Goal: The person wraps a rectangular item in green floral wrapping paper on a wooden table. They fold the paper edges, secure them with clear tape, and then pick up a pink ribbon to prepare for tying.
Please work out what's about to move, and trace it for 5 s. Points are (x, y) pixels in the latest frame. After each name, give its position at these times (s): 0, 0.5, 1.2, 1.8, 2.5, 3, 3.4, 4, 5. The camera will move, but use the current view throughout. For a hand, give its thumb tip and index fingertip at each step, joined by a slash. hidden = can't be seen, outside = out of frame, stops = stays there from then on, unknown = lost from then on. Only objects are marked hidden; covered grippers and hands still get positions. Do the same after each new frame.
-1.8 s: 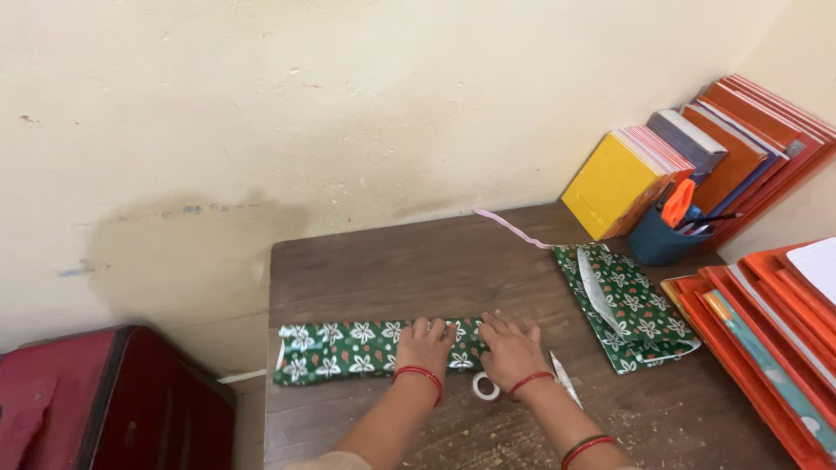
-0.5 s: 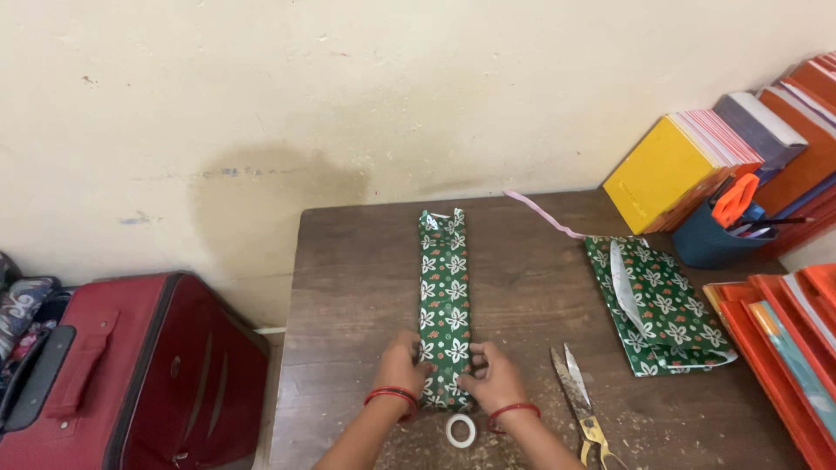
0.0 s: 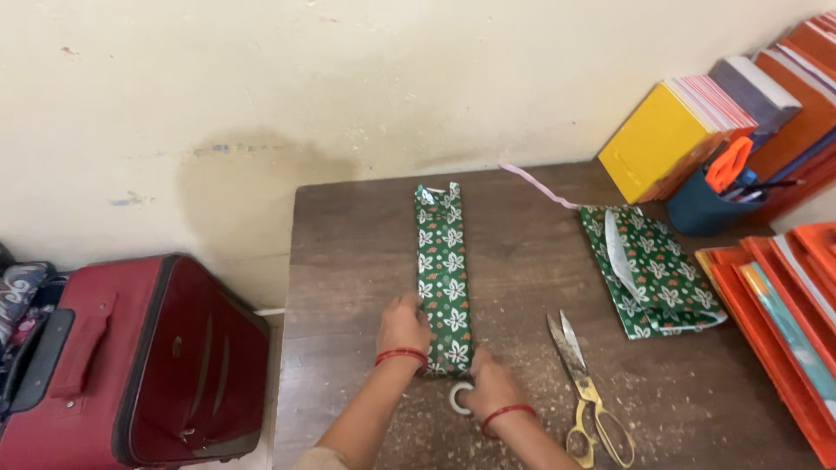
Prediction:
long package wrapped in green floral paper: (443, 278) (441, 271) (438, 270) (444, 327) (446, 323) (442, 309) (441, 310) (444, 311) (446, 318)
small white tape roll: (464, 398) (486, 291) (506, 252) (510, 267) stops
left hand: (422, 316)/(419, 300) (475, 289)/(471, 292) (429, 271)/(408, 246) (434, 315)/(417, 306) (418, 262)/(410, 252) (422, 262)/(407, 245) (419, 263)/(406, 246) (433, 254)/(420, 256) (426, 256)/(422, 251)
right hand: (460, 393)/(478, 371) (480, 288)/(496, 280) (497, 262)/(507, 244) (457, 333)/(472, 304) (443, 236)/(435, 226) (431, 232)/(420, 231) (427, 230)/(428, 233) (466, 220)/(472, 215) (459, 260)/(458, 261)

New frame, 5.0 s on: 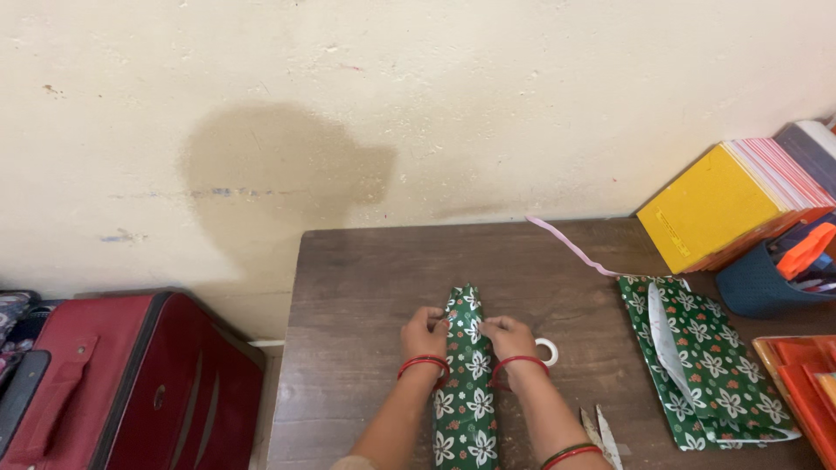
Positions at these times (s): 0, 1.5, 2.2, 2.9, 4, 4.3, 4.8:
left hand: (444, 322)/(440, 314) (446, 324)/(441, 319) (446, 347)/(451, 331) (450, 350)/(456, 329) (451, 323)/(438, 310) (449, 324)/(436, 317) (451, 317)/(438, 310)
right hand: (481, 327)/(480, 325) (473, 329)/(481, 324) (491, 351)/(471, 330) (476, 337)/(472, 322) (474, 324)/(482, 323) stops

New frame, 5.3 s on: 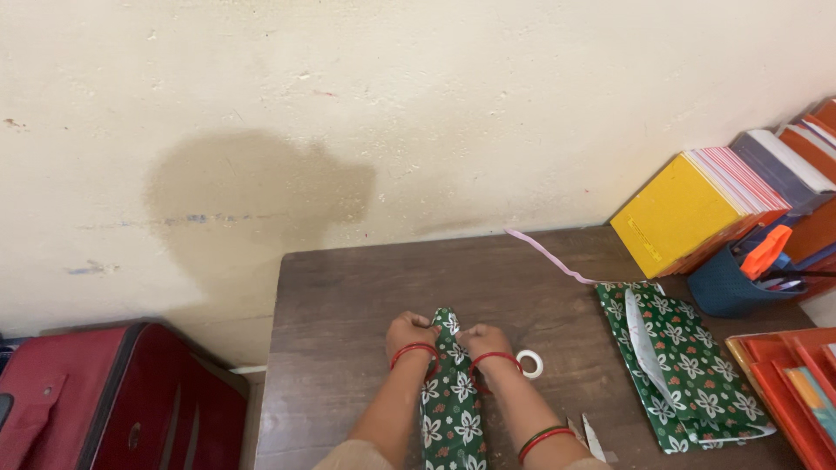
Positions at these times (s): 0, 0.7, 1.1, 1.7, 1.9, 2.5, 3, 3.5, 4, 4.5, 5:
left hand: (437, 330)/(425, 327) (432, 357)/(436, 344) (433, 359)/(438, 356) (427, 363)/(438, 353) (433, 363)/(443, 344) (429, 367)/(447, 346) (435, 336)/(444, 335) (435, 337)/(426, 304) (439, 329)/(437, 323) stops
right hand: (459, 335)/(460, 340) (457, 336)/(465, 335) (469, 371)/(460, 353) (475, 367)/(458, 346) (471, 367)/(454, 344) (456, 366)/(454, 342) (454, 344)/(455, 336) (452, 337)/(458, 324) (451, 334)/(453, 320) (449, 330)/(451, 320) (462, 339)/(453, 329)

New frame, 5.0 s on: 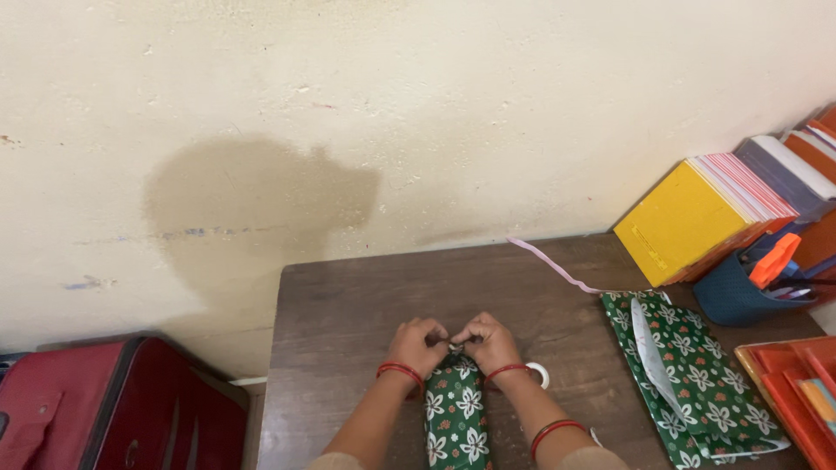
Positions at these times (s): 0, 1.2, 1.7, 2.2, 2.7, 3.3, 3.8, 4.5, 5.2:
left hand: (444, 345)/(442, 337) (430, 354)/(440, 355) (417, 357)/(444, 355) (423, 349)/(439, 338) (438, 344)/(437, 337) (431, 345)/(435, 341) (428, 353)/(439, 346) (429, 355)/(440, 347) (422, 357)/(439, 346)
right hand: (464, 351)/(456, 340) (480, 359)/(455, 349) (500, 365)/(467, 345) (484, 366)/(453, 346) (459, 345)/(459, 328) (466, 344)/(458, 341) (463, 355)/(455, 349) (479, 358)/(453, 340) (480, 363)/(450, 332)

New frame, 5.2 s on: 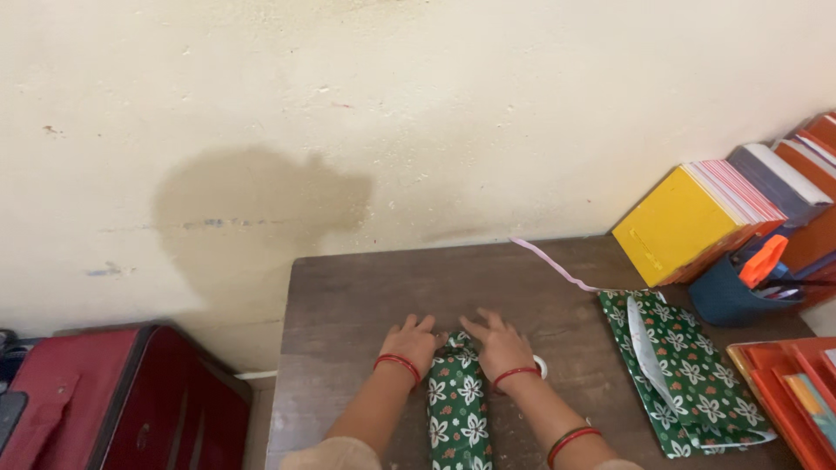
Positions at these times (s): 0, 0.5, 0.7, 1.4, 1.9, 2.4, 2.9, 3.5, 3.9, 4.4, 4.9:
long package wrapped in green floral paper: (458, 418) (455, 417) (455, 415) (455, 429) (459, 435) (458, 441) (463, 444) (464, 449) (464, 453) (467, 455) (469, 462)
left hand: (429, 347)/(445, 338) (439, 361)/(447, 324) (441, 347)/(449, 326) (451, 347)/(454, 341) (452, 364)/(454, 354) (434, 383)/(451, 361) (445, 409)/(455, 396) (452, 406)/(453, 368) (455, 409)/(452, 362) (456, 404)/(443, 354) (443, 389)/(449, 354)
right hand: (485, 354)/(455, 324) (484, 361)/(455, 344) (475, 360)/(467, 333) (423, 405)/(462, 355) (432, 410)/(470, 360) (437, 412)/(468, 360) (456, 417)/(462, 366) (455, 356)/(455, 353) (462, 365)/(454, 357) (469, 387)/(458, 357) (464, 389)/(455, 360)

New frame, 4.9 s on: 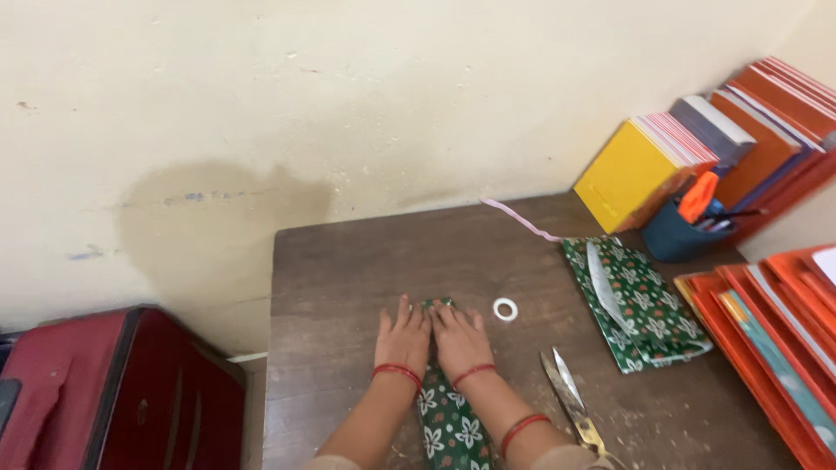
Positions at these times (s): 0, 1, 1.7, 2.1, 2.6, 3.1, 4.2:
long package wrapped in green floral paper: (449, 396) (481, 417) stops
left hand: (423, 335)/(427, 305) (470, 382)/(461, 328) (468, 369)/(459, 327) stops
right hand: (442, 333)/(432, 308) (594, 373)/(597, 370) (597, 363)/(593, 366) (597, 362)/(593, 358) (583, 364)/(577, 364) (582, 359)/(583, 361) (489, 309)/(488, 321)

